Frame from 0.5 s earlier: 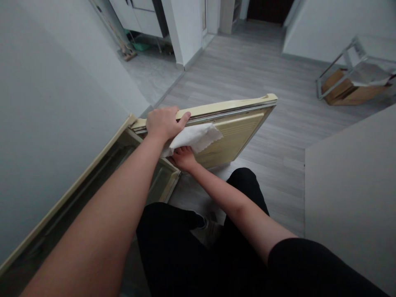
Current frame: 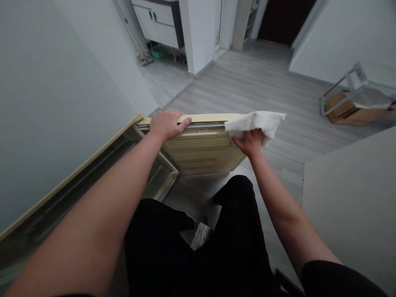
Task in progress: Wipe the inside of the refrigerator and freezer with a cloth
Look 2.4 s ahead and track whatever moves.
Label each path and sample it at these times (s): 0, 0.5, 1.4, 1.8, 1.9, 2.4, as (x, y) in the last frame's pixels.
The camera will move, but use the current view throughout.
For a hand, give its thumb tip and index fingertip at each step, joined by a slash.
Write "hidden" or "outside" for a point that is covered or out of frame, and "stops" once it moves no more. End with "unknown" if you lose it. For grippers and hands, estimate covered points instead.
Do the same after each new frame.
cream freezer door: (203, 144) (205, 148) (207, 173) (209, 186) (202, 198) (121, 249)
white cleaning cloth: (257, 124) (247, 126) (236, 155) (231, 169) (222, 185) outside
plastic pack of wipes: (200, 236) (200, 236) (229, 273) (227, 266) (226, 263) (140, 294)
left hand: (190, 120)/(183, 122) (203, 221)/(196, 209) (234, 254)/(219, 242) unknown
right hand: (234, 138)/(243, 133) (240, 118)/(249, 126) unknown

